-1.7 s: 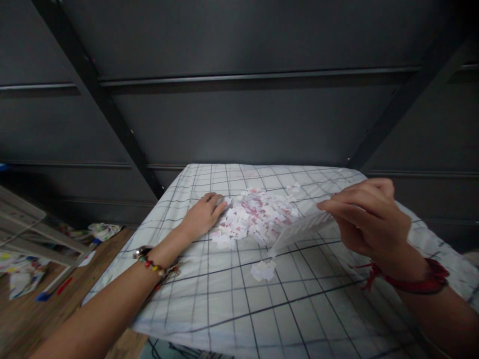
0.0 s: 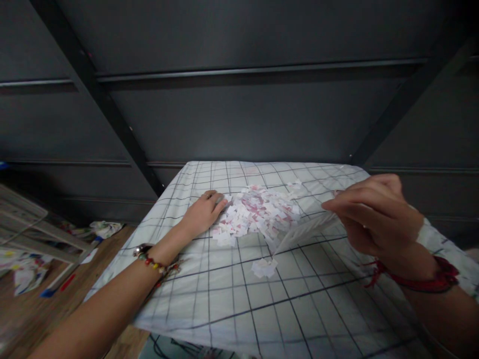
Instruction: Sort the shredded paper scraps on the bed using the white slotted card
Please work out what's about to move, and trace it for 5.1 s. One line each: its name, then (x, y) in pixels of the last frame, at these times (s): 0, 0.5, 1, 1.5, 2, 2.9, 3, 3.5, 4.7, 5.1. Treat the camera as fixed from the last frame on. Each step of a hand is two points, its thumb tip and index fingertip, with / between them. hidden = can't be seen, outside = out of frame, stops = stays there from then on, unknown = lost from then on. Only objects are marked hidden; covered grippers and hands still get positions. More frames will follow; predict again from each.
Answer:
white slotted card: (302, 229) (299, 227) (295, 222) (272, 242) (264, 238) outside outside (285, 273) (300, 266) (243, 250)
left hand: (226, 201)/(226, 200) (226, 201)/(226, 200) (226, 201)/(225, 199) (227, 201)/(225, 199) (216, 204)/(213, 197) (178, 246)/(183, 230) (177, 246)/(183, 229) (185, 238)/(187, 232) (225, 258)/(218, 219) (217, 261)/(208, 221)
right hand: (338, 206)/(323, 211) (337, 207)/(321, 216) (336, 203)/(319, 208) (302, 227)/(287, 229) (302, 220)/(286, 226) outside outside (336, 279)/(314, 265) (353, 269)/(329, 263) (289, 241)/(268, 244)

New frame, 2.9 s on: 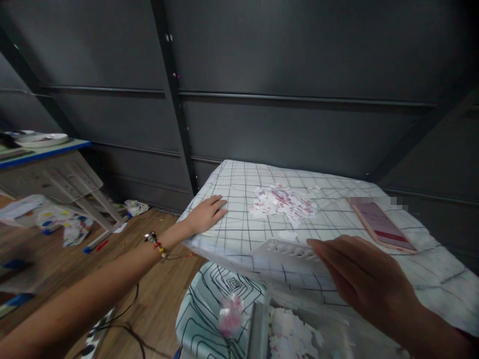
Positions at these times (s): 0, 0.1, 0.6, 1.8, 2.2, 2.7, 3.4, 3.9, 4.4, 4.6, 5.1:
white slotted card: (287, 256) (286, 258) (311, 217) (319, 220) (282, 208) (280, 207) (282, 205) (280, 204) (294, 208) (278, 206) (274, 205)
pile of white and pink paper scraps: (282, 202) (282, 202) (282, 202) (282, 202) (277, 198) (277, 196) (278, 194) (277, 193) (281, 197) stops
left hand: (226, 210)/(227, 203) (226, 210)/(226, 203) (232, 206)/(229, 205) (259, 224)/(255, 198) (253, 224)/(247, 198) (252, 224)/(247, 199) (252, 223)/(248, 199) (252, 223)/(248, 200) (251, 223)/(249, 200) (251, 223)/(252, 202) (251, 223)/(251, 210)
right hand: (328, 254)/(310, 247) (328, 255)/(306, 249) (342, 217)/(330, 212) (353, 221)/(338, 217) (315, 202)/(300, 206) (315, 201)/(298, 203) (313, 200)/(296, 201) (309, 197)/(293, 198) (326, 206)/(310, 203) (308, 200)/(292, 200) (305, 199)/(288, 199)

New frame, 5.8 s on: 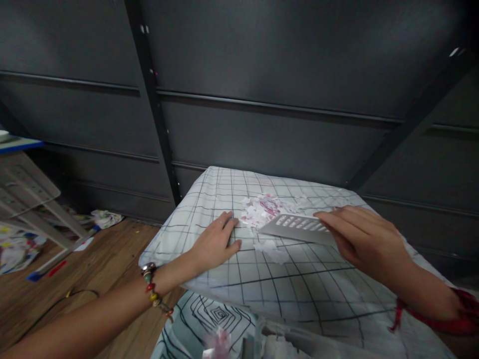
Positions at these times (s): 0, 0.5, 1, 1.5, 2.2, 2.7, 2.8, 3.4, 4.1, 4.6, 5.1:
white slotted card: (295, 227) (303, 239) (299, 238) (300, 237) (309, 241) (306, 231) (304, 236) (299, 233) (303, 235) (311, 240) (338, 260)
small clump of white paper scraps: (275, 252) (275, 252) (275, 252) (275, 252) (275, 252) (275, 252) (275, 252) (275, 252) (275, 252) (287, 265) (299, 269)
left hand: (238, 242)/(237, 223) (238, 240)/(239, 221) (238, 240)/(238, 221) (238, 240)/(238, 222) (238, 240)/(238, 223) (239, 240)/(239, 224) (238, 240)/(240, 224) (238, 240)/(240, 224) (242, 251)/(242, 221) stops
right hand: (328, 226)/(311, 221) (343, 232)/(323, 229) (341, 235)/(320, 233) (341, 235)/(321, 232) (349, 241)/(329, 237) (337, 229)/(321, 225) (338, 231)/(321, 228) (333, 230)/(316, 227) (337, 233)/(325, 232) (347, 235)/(334, 236) (385, 255)/(363, 252)

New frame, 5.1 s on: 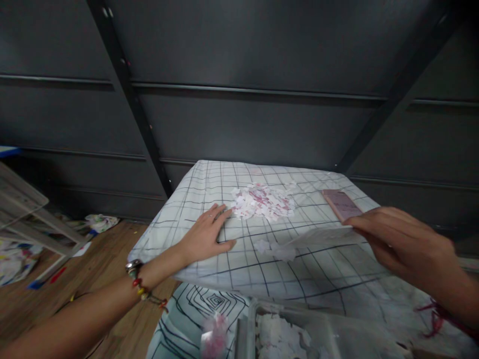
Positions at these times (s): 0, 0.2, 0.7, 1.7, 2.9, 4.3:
white slotted card: (318, 239) (302, 234) (319, 231) (325, 235) (304, 229) (310, 222)
small clump of white paper scraps: (280, 251) (281, 251) (297, 251) stops
left hand: (232, 242)/(232, 212) (232, 242)/(232, 212) (232, 241)/(232, 213) (247, 240)/(274, 242) (243, 245)/(263, 237) (245, 242)/(256, 218)
right hand: (360, 230)/(339, 230) (345, 227)/(325, 227) (359, 229)/(341, 225) (374, 231)/(350, 229) (347, 224)/(327, 223) (347, 221)/(333, 218)

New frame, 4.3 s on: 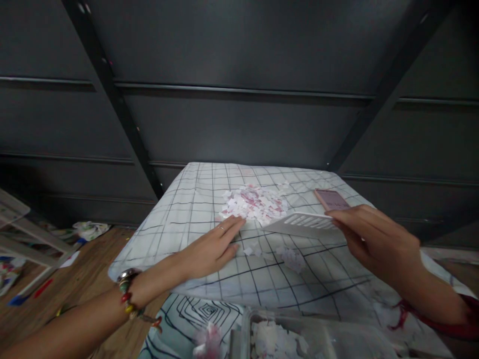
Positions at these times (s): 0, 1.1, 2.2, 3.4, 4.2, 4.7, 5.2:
white slotted card: (302, 225) (303, 253) (319, 270) (250, 191) (240, 206) stops
pile of white and pink paper scraps: (253, 204) (253, 204) (253, 204) (252, 205) (241, 199) stops
small clump of white paper scraps: (290, 258) (303, 273) (301, 289) hidden hidden hidden hidden
left hand: (236, 248)/(248, 223) (234, 284)/(248, 240) (257, 291)/(266, 237) (222, 200)/(223, 186) (221, 204)/(220, 192) stops
right hand: (339, 223)/(325, 221) (347, 232)/(324, 239) (380, 264)/(346, 264) (274, 180)/(258, 177) (266, 193)/(253, 196) stops

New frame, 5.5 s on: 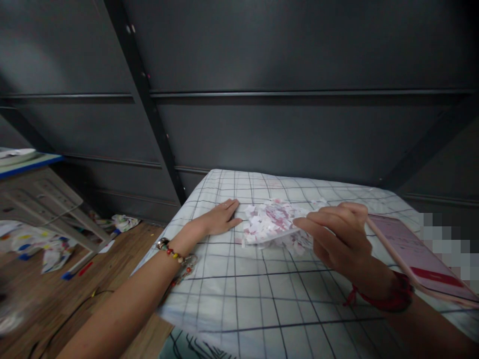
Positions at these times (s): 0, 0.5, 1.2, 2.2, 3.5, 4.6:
white slotted card: (278, 235) (274, 233) (270, 240) (291, 240) (292, 256) (276, 262)
left hand: (242, 221)/(238, 202) (243, 221)/(240, 203) (242, 221)/(239, 203) (242, 221)/(238, 203) (241, 220)/(240, 206) (212, 238)/(216, 221)
right hand: (312, 226)/(294, 230) (306, 224)/(290, 226) (304, 230)/(286, 233) (327, 225)/(307, 224) (346, 255)/(314, 248) (323, 265)/(301, 253)

